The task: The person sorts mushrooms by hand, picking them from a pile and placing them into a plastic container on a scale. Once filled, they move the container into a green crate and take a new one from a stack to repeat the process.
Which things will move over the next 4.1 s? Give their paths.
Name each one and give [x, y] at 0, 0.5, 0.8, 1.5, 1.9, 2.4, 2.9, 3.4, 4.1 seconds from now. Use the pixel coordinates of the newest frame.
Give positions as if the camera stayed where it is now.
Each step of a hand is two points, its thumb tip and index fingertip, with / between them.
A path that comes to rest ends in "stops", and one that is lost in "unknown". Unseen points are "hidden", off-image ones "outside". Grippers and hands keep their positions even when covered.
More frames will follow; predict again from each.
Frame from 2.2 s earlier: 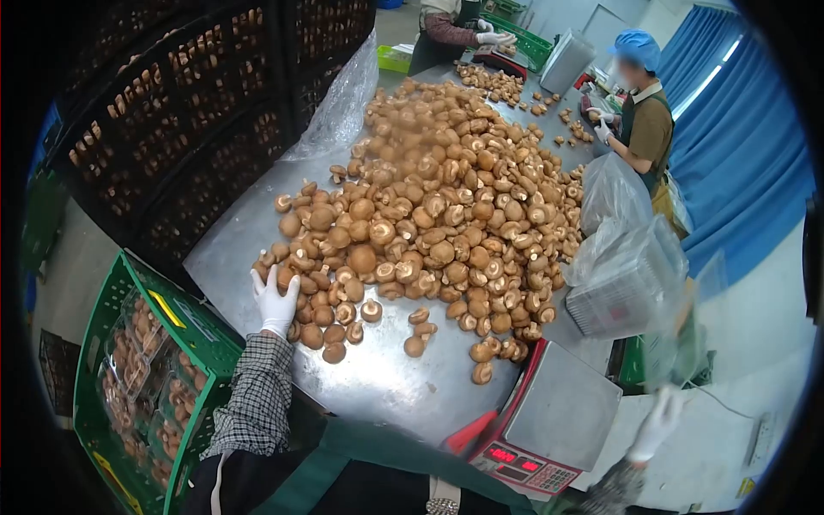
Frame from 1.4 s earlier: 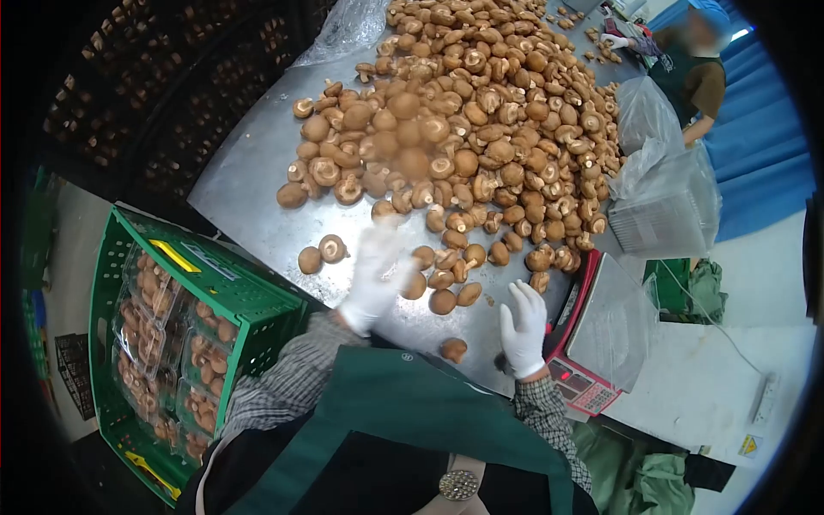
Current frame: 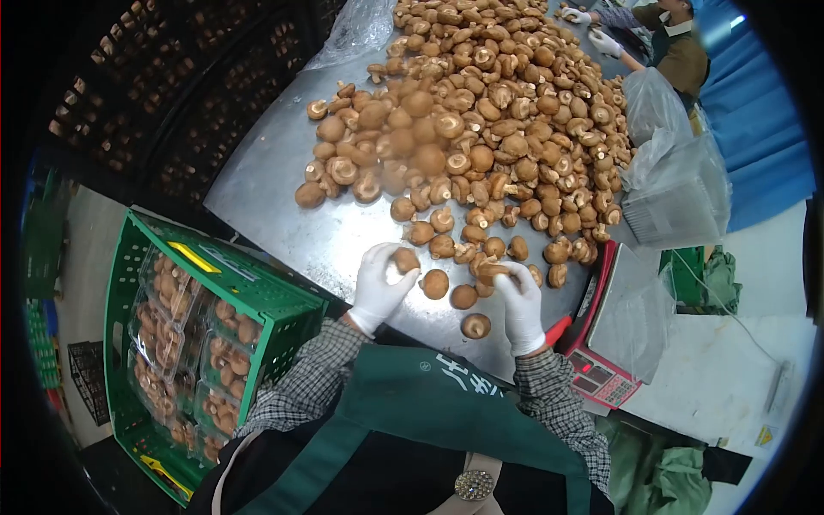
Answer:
round brown mushroom: [406, 261] [357, 291] [369, 295] [453, 298] [441, 273] [445, 279] [511, 341] [570, 416] [443, 291]
brown shiitake mushroom: hidden hidden [441, 229] [482, 276] [462, 243] [461, 240] [536, 314] [616, 414] [484, 330]
brown shiitake mushroom: hidden hidden hidden hidden hidden [587, 252] [661, 395] hidden hidden
left hand: [414, 271]/[400, 246] [338, 262]/[359, 273] [358, 267]/[374, 277] [469, 274]/[474, 269] [448, 255]/[452, 234] [445, 246]/[465, 244] [524, 312]/[532, 318] [598, 399]/[591, 402] [441, 305]/[440, 277]
right hand: [494, 280]/[492, 266] [419, 242]/[419, 229] [456, 230]/[440, 217] [499, 261]/[478, 261] [497, 218]/[498, 207] [600, 256]/[591, 246] [671, 407]/[666, 404] [610, 422]/[633, 403] [485, 341]/[493, 317]

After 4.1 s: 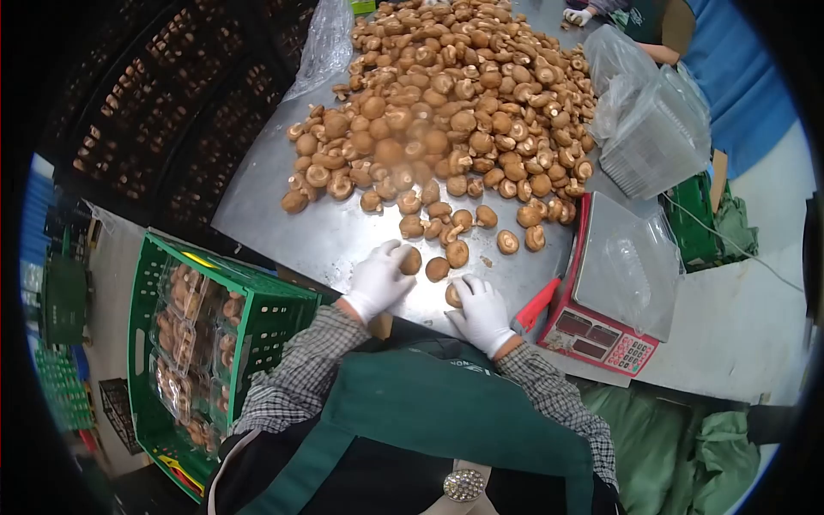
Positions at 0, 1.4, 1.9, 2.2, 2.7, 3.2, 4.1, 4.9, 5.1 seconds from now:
round brown mushroom: [409, 261] [437, 267] [408, 250] [426, 244] [376, 248] [373, 247] [470, 281] hidden hidden
brown shiitake mushroom: [455, 295] [496, 269] [459, 249] [499, 282] hidden hidden hidden hidden hidden
handful of brown mushrooms: hidden hidden hidden hidden [390, 229] [397, 232] [491, 264] [667, 265] [640, 260]
small bunch of brown mushrooms: hidden hidden hidden hidden [474, 227] [482, 220] [665, 270] [715, 337] [660, 364]
left hand: [409, 275]/[405, 249] [433, 282]/[425, 262] [404, 258]/[406, 244] [419, 254]/[415, 241] [381, 217]/[403, 218] [362, 213]/[393, 209] [482, 248]/[508, 257] [669, 293]/[673, 282] [648, 307]/[647, 296]
right hand: [457, 306]/[461, 280] [509, 256]/[491, 243] [462, 253]/[467, 238] [498, 264]/[497, 255] [463, 243]/[473, 215] [475, 227]/[482, 195] [673, 285]/[669, 231] [711, 339]/[722, 328] [674, 367]/[685, 361]

